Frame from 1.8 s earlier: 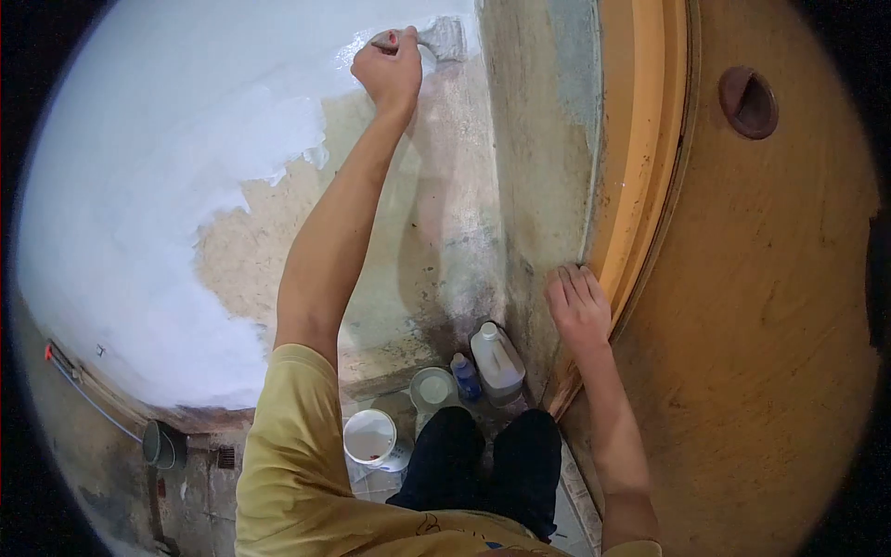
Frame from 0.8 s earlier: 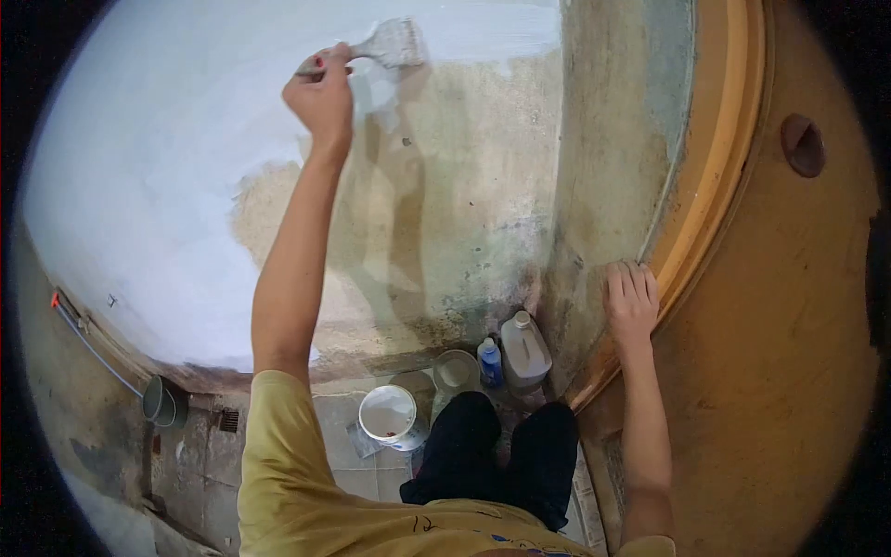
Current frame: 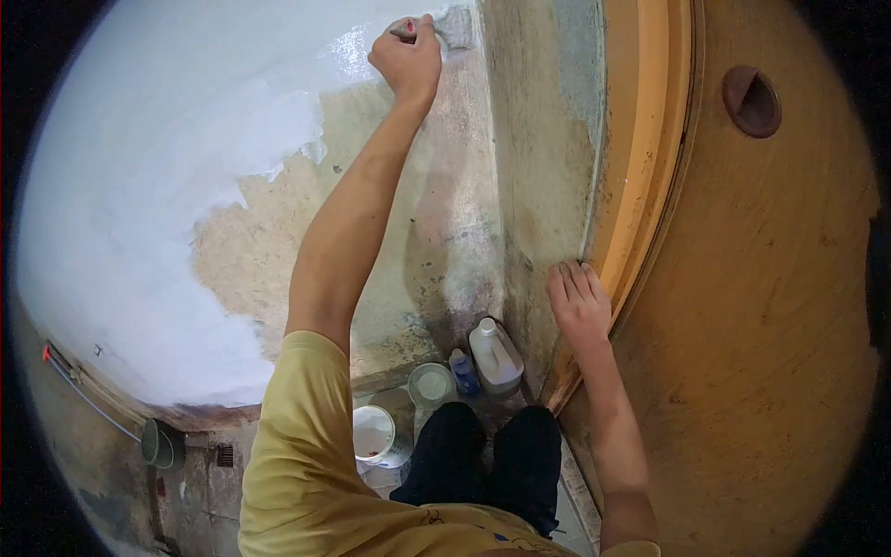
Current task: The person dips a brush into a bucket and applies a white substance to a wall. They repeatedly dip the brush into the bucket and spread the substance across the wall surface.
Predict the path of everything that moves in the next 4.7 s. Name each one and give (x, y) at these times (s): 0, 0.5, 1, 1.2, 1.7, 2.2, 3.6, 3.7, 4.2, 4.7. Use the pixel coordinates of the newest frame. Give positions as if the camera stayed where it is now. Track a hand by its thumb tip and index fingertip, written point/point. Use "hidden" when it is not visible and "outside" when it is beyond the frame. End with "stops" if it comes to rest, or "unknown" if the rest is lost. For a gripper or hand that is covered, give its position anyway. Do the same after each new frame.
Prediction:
wide paintbrush: (444, 29) (337, 59) (246, 104) (297, 71) (307, 54) (300, 59) (205, 137) (222, 132) (272, 137) (260, 81)
left hand: (428, 14)/(422, 31) (310, 53)/(311, 67) (218, 105)/(220, 110) (265, 70)/(267, 76) (276, 52)/(276, 62) (263, 60)/(264, 70) (172, 143)/(175, 147) (189, 135)/(192, 139) (270, 150)/(265, 139) (286, 109)/(283, 101)

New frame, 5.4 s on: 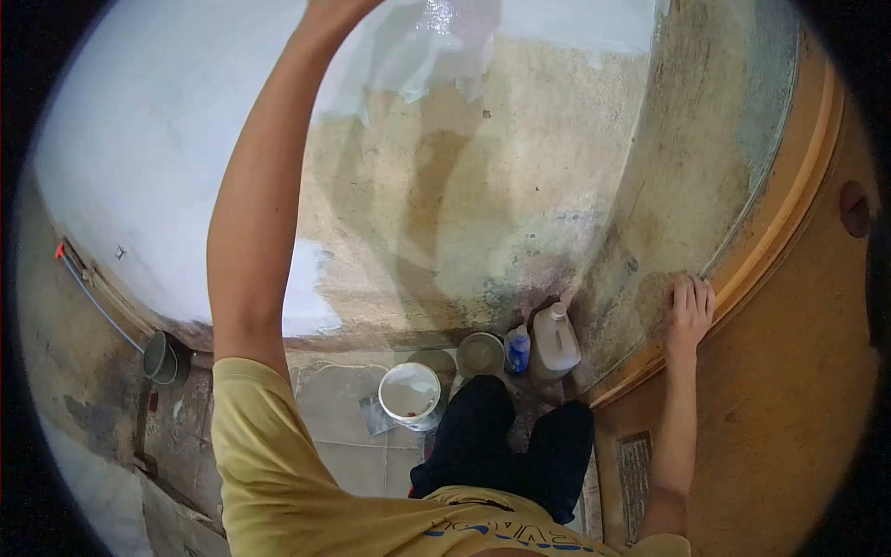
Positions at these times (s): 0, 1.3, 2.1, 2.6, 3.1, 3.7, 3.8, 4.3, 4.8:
wide paintbrush: hidden outside outside (370, 6) (452, 27) (320, 60) (379, 56) (448, 78) (366, 225)
left hand: outside outside outside (321, 6)/(318, 14) (415, 12)/(409, 18) (281, 67)/(283, 71) (332, 56)/(335, 60) (415, 65)/(415, 71) (343, 246)/(347, 254)

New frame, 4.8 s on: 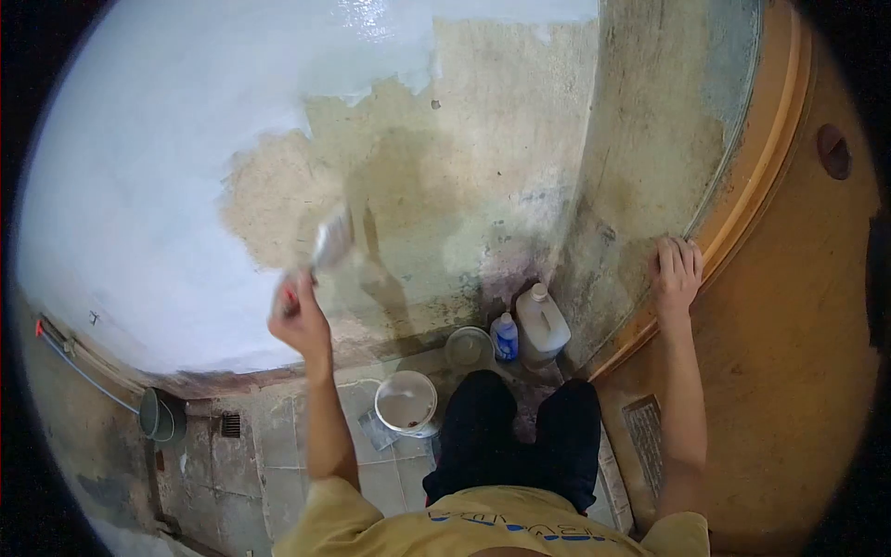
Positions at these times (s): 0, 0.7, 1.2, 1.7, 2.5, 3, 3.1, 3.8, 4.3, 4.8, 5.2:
wide paintbrush: (327, 245) hidden hidden hidden (390, 391) (369, 321) (371, 303) (406, 387) (402, 389) (373, 375) (362, 246)
left hand: (307, 272)/(313, 279) (436, 389)/(433, 388) (425, 392)/(416, 390) (416, 397)/(407, 396) (366, 394)/(370, 395) (349, 343)/(362, 336) (353, 317)/(363, 309) (401, 391)/(399, 389) (403, 393)/(400, 391) (343, 393)/(347, 392) (319, 282)/(327, 277)
right hand: (660, 248)/(663, 237) (660, 259)/(667, 259) (661, 259)/(667, 257) (657, 251)/(663, 250) (662, 239)/(668, 233) (661, 240)/(662, 235) stops

